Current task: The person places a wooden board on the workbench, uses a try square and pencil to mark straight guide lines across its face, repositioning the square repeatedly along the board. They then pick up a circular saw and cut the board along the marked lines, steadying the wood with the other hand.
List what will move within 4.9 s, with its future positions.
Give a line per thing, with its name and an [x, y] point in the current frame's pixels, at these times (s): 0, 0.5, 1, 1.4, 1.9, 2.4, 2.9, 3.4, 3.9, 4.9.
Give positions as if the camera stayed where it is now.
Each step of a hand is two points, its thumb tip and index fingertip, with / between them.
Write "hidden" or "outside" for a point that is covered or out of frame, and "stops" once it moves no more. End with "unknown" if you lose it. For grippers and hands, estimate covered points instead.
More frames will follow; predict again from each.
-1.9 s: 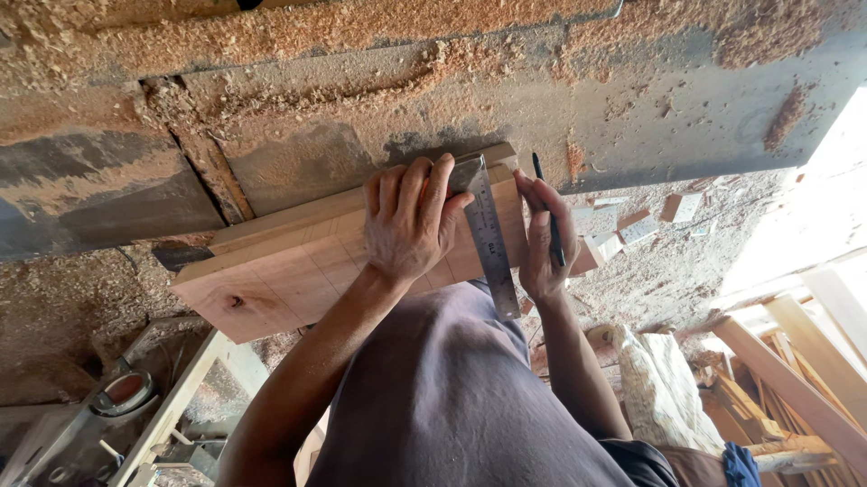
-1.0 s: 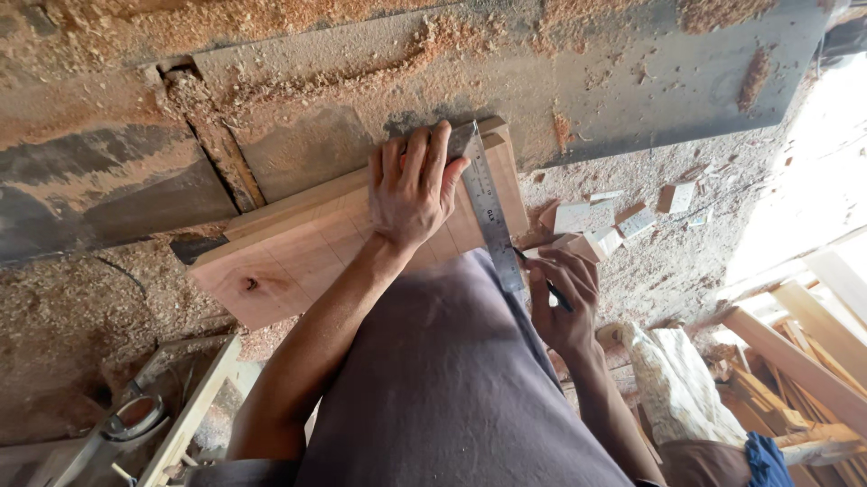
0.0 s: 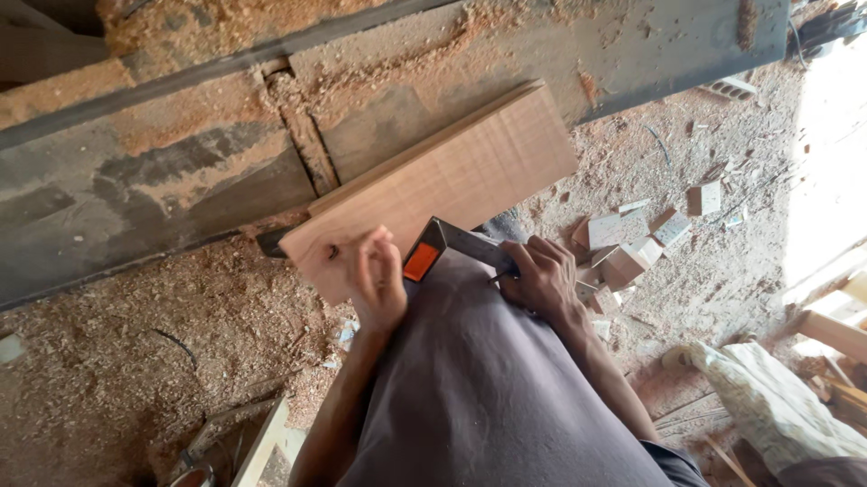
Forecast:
steel try square with orange handle: [458, 239] [403, 280] [400, 287] [494, 263] [582, 216] [576, 219] [603, 212] [602, 212] [592, 217] [597, 213]
black pencil: [503, 275] [452, 311] [454, 306] [530, 296] [606, 255] [597, 260] [625, 255] [622, 255] [607, 262] [589, 273]
wooden board with dark knot: [431, 189] [431, 189] [411, 195] [414, 179] [398, 181] [410, 171] [407, 151] [379, 79] [408, 115] [397, 120]
plain wooden board: [423, 145] [423, 145] [428, 163] [432, 177] [437, 194] [428, 186] [420, 178] [382, 137] [400, 174] [400, 171]
left hand: [387, 243]/[383, 228] [287, 227]/[289, 219] [351, 217]/[338, 199] [429, 202]/[432, 139] [389, 174]/[384, 149] [441, 212]/[434, 174] [422, 191]/[413, 136] [389, 123]/[363, 80] [422, 129]/[380, 98] [509, 262]/[521, 252]
right hand: [509, 270]/[505, 246] [459, 308]/[450, 286] [463, 305]/[451, 282] [541, 297]/[536, 272] [618, 254]/[617, 237] [605, 259]/[607, 240] [630, 252]/[637, 228] [634, 255]/[632, 235] [601, 262]/[620, 241] [575, 255]/[593, 240]

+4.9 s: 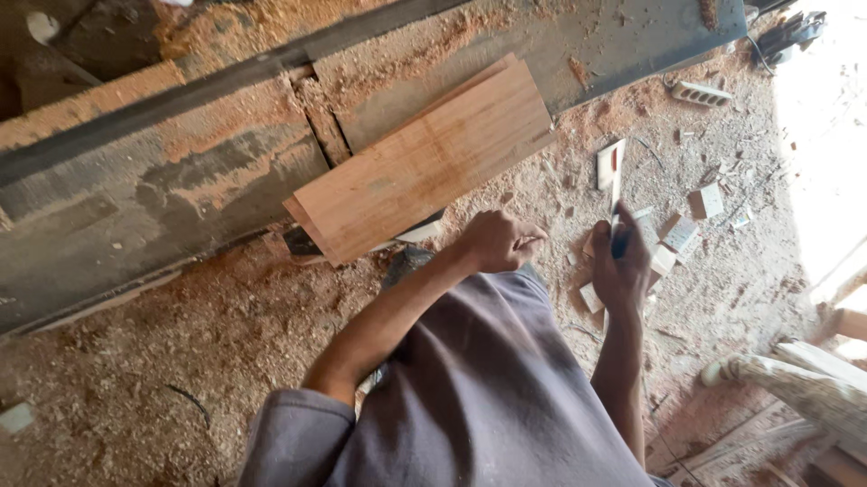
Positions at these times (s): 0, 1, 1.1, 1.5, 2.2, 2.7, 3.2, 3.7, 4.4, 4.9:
steel try square with orange handle: [615, 183] [458, 213] [464, 223] [439, 183] [460, 134] [511, 107] [512, 104] [512, 104] [514, 112] [499, 110]
black pencil: [618, 243] [487, 240] [494, 238] [524, 228] [588, 163] [583, 127] [580, 120] [566, 106] [563, 89] [572, 91]
left hand: [536, 243]/[545, 233] [360, 177]/[358, 162] [392, 196]/[396, 175] [388, 173]/[395, 175] [447, 116]/[417, 95] [500, 99]/[472, 65] [498, 101]/[473, 65] [497, 100]/[473, 66] [495, 103]/[472, 68] [480, 92]/[455, 72]
right hand: [600, 226]/[616, 212] [478, 216]/[486, 212] [489, 219]/[491, 217] [495, 225]/[498, 230] [582, 155]/[574, 171] [574, 120]/[559, 119] [565, 115]/[552, 115] [549, 106]/[547, 97] [536, 90]/[534, 89] [563, 84]/[552, 82]

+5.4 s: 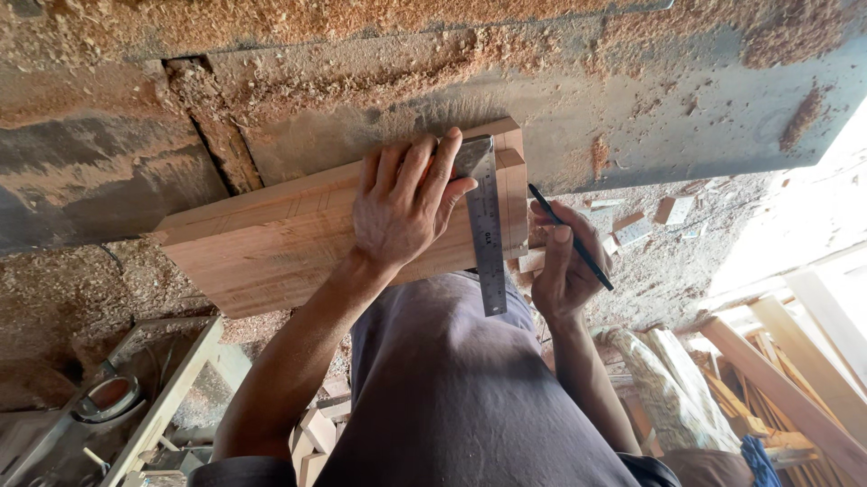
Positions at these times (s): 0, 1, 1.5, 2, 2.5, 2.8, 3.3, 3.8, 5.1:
steel try square with orange handle: [484, 216] [486, 217] [487, 216] [439, 226] [260, 245] [334, 238] [395, 235] stops
black pencil: [570, 237] [529, 217] [550, 212] [570, 255] [463, 293] [445, 262] [464, 247] [466, 265] [451, 337]
left hand: [475, 185]/[454, 130] [472, 179]/[454, 130] [470, 170]/[449, 124] [400, 197]/[372, 173] [175, 210]/[135, 170] [294, 190]/[262, 161] [386, 204]/[355, 156] stops
right hand: [564, 227]/[556, 204] [520, 215]/[521, 193] [521, 211]/[525, 210] [564, 242]/[567, 211] [456, 284]/[460, 260] [438, 256]/[438, 234] [456, 243]/[450, 221] [457, 271]/[464, 229] [441, 318]/[437, 301]

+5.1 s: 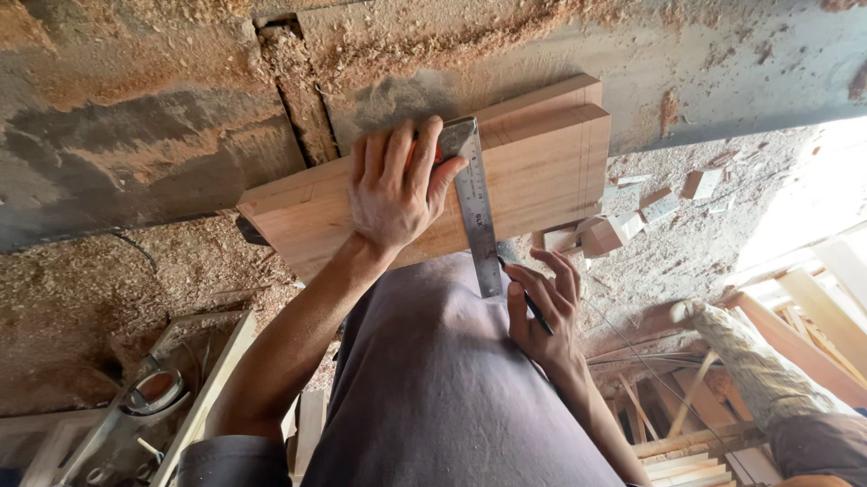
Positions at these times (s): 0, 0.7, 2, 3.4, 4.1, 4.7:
steel try square with orange handle: [473, 198] [478, 194] [482, 196] [492, 190] stops
black pencil: [526, 296] [573, 194] [533, 289] [566, 211] [578, 199] [587, 189]
left hand: [464, 161]/[433, 119] [465, 162]/[440, 112] [464, 161]/[441, 112] [462, 160]/[456, 113] [461, 156]/[456, 111] [473, 152]/[461, 106]
right hand: [513, 278]/[508, 261] [565, 175]/[558, 152] [518, 266]/[516, 250] [547, 189]/[541, 169] [526, 233]/[522, 227] [576, 174]/[565, 153]

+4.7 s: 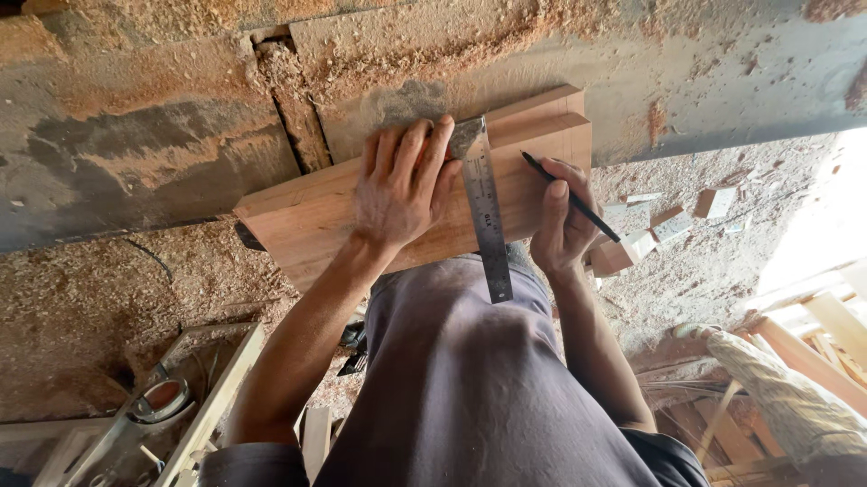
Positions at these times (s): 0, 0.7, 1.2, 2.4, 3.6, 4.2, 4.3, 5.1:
steel try square with orange handle: [482, 198] [486, 198] [486, 198] [237, 195] [363, 226] stops
black pencil: [570, 196] [548, 191] [537, 293] [588, 227] [503, 206] [502, 209] [504, 210] [400, 225]
left hand: [459, 160]/[444, 115] [459, 163]/[449, 118] [458, 163]/[450, 118] [177, 228]/[136, 220] [356, 197]/[327, 152] stops
right hand: [559, 181]/[549, 161] [527, 172]/[528, 153] [520, 273]/[518, 265] [577, 201]/[567, 193] [488, 208]/[508, 207] [487, 209]/[507, 210] [488, 209]/[506, 210] [385, 219]/[388, 200]

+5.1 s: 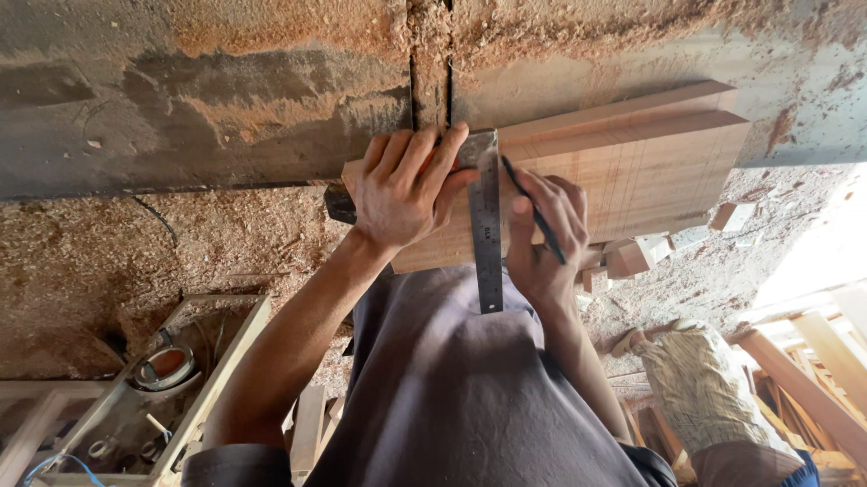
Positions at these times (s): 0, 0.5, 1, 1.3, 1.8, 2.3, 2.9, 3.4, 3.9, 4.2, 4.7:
steel try square with orange handle: [485, 211] [486, 213] [486, 212] [492, 211] [493, 210] [493, 211] [493, 211] [513, 207] stops
black pencil: [534, 210] [544, 243] [592, 212] [590, 221] [573, 230] [539, 312] [624, 183] [613, 200] [599, 205] [579, 197] [575, 238]
left hand: [476, 175]/[458, 127] [476, 172]/[459, 120] [474, 169]/[460, 118] [476, 171]/[469, 120] [477, 172]/[470, 121] [479, 170]/[470, 121] [478, 165]/[469, 117] [503, 169]/[494, 118] [501, 173]/[495, 120] [501, 167]/[494, 115] [498, 164]/[491, 116]
right hand: [519, 202]/[523, 182] [513, 232]/[513, 229] [589, 199]/[584, 175] [584, 210]/[579, 186] [562, 215]/[558, 192] [523, 283]/[521, 272] [613, 169]/[609, 139] [606, 195]/[610, 165] [587, 190]/[585, 170] [563, 183]/[565, 168] [547, 231]/[549, 232]

